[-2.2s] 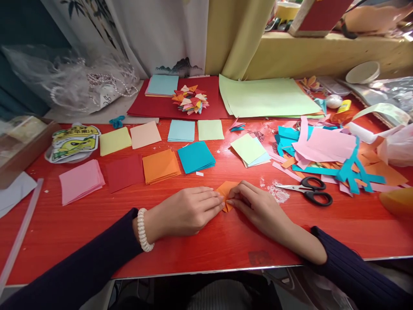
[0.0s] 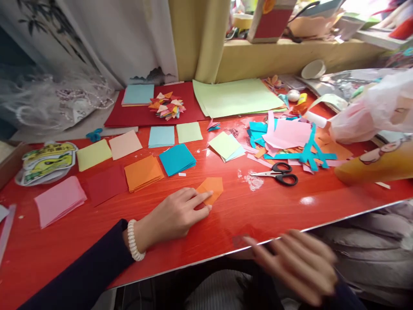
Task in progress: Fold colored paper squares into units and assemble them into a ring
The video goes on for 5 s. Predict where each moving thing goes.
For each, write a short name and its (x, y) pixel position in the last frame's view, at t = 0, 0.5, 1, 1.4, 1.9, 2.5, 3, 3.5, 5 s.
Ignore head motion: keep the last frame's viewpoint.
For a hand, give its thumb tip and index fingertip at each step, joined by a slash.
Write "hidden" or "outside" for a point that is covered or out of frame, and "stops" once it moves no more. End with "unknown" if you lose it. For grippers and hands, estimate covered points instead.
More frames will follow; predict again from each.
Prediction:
left hand: (194, 207)/(208, 208) (195, 207)/(209, 207) (189, 202)/(205, 205) (193, 202)/(208, 199) (196, 209)/(213, 202) (202, 212)/(216, 207) (203, 212)/(215, 205) (204, 214)/(213, 206) (212, 209)/(209, 198)

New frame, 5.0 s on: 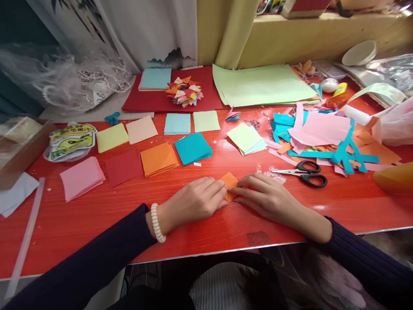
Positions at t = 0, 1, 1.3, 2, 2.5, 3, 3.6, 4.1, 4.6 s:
orange folded paper: (229, 184) (230, 180) (230, 177) (229, 175) (229, 175) (229, 175) (232, 177) stops
left hand: (228, 203)/(224, 191) (222, 186)/(223, 185) (224, 183)/(222, 182) (225, 178)/(220, 181) (225, 176)/(221, 177) (225, 177)/(221, 173) (227, 175)/(223, 174) (227, 178)/(232, 173) (224, 187)/(234, 178)
right hand: (240, 198)/(231, 191) (243, 187)/(234, 188) (242, 183)/(237, 180) (237, 175)/(240, 182) (235, 174)/(238, 178) (237, 173)/(235, 171) (248, 192)/(240, 185) (244, 187)/(235, 177) (253, 193)/(243, 180)

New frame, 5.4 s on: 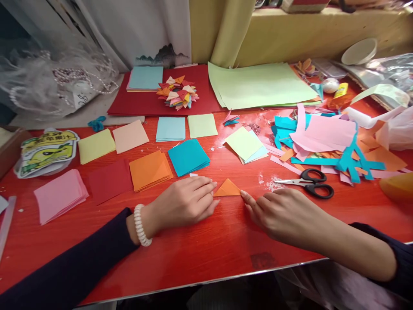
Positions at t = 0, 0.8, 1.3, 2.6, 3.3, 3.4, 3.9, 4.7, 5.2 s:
orange folded paper: (228, 189) (229, 184) (228, 181) (228, 183) (235, 184) (233, 186) (226, 189) (231, 176) (227, 187)
left hand: (213, 203)/(212, 197) (223, 186)/(222, 187) (223, 186)/(226, 187) (219, 195)/(227, 188) (219, 198)/(234, 190) (219, 202)/(233, 189) (223, 203)/(230, 196) (233, 182)/(229, 181) (224, 202)/(229, 196)
right hand: (256, 204)/(248, 202) (233, 187)/(234, 178) (240, 189)/(231, 185) (240, 190)/(236, 188) (248, 182)/(242, 181) (244, 189)/(238, 187) (238, 192)/(233, 186) (236, 186)/(238, 188) (241, 198)/(229, 187)

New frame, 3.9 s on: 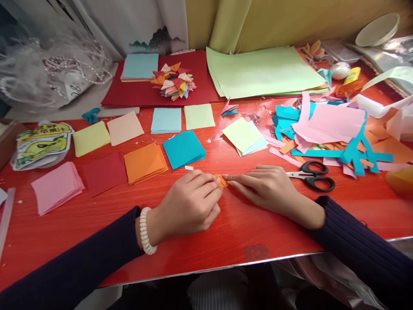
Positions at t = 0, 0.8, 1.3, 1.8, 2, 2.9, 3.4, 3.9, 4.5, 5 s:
orange folded paper: (221, 181) (225, 169) (222, 180) (226, 176) (224, 176) (222, 179) (221, 178) (221, 179) (229, 179) (220, 180)
left hand: (217, 195)/(225, 188) (227, 174)/(224, 172) (218, 195)/(223, 189) (223, 178)/(222, 176) (224, 177)/(221, 175) (218, 181)/(215, 179) (209, 187)/(213, 180) (214, 191)/(213, 181) (233, 178)/(230, 181) (237, 183)/(227, 188)
right hand: (234, 184)/(229, 178) (231, 178)/(233, 180) (237, 190)/(224, 180) (238, 179)/(225, 172) (236, 180)/(227, 179) (234, 182)/(228, 174) (234, 186)/(224, 177) (239, 182)/(229, 175) (232, 184)/(237, 193) (227, 189)/(235, 198)

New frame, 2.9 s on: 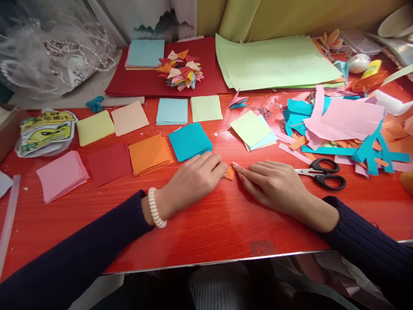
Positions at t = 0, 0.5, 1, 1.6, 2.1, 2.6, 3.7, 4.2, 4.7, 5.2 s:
orange folded paper: (229, 173) (228, 172) (228, 173) (236, 172) (227, 173) (248, 150) (292, 103) (261, 100) stops
light green paper square: (251, 128) (251, 128) (251, 128) (251, 128) (251, 128) (251, 128) (251, 128) (251, 128) (250, 126) (239, 168)
left hand: (225, 174)/(221, 172) (215, 180)/(219, 174) (220, 184)/(219, 175) (242, 172)/(238, 174) (245, 177)/(235, 182) (245, 179)/(234, 186) (228, 160)/(226, 160) (227, 163)/(227, 167) (226, 162)/(226, 167) (218, 168)/(228, 163)
right hand: (241, 176)/(234, 168) (240, 180)/(230, 172) (246, 176)/(235, 169) (240, 178)/(244, 188) (234, 183)/(242, 192) (233, 189)/(232, 196) (296, 99)/(289, 117) (268, 88)/(272, 95) (250, 127)/(260, 115) (240, 149)/(247, 160)

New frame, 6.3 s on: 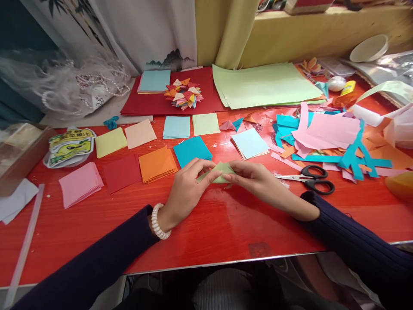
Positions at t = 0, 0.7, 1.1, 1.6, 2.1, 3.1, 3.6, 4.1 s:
left hand: (220, 172)/(217, 171) (219, 172)/(220, 173) (220, 174)/(219, 171) (218, 178)/(219, 168) (218, 183)/(220, 169) (217, 182)/(215, 175) (215, 197)/(224, 195) (195, 201)/(204, 198)
right hand: (225, 177)/(218, 178) (227, 172)/(225, 179) (227, 172)/(224, 180) (225, 177)/(221, 182) (240, 201)/(227, 193) (241, 205)/(225, 189) (252, 196)/(234, 179) (263, 193)/(245, 180)

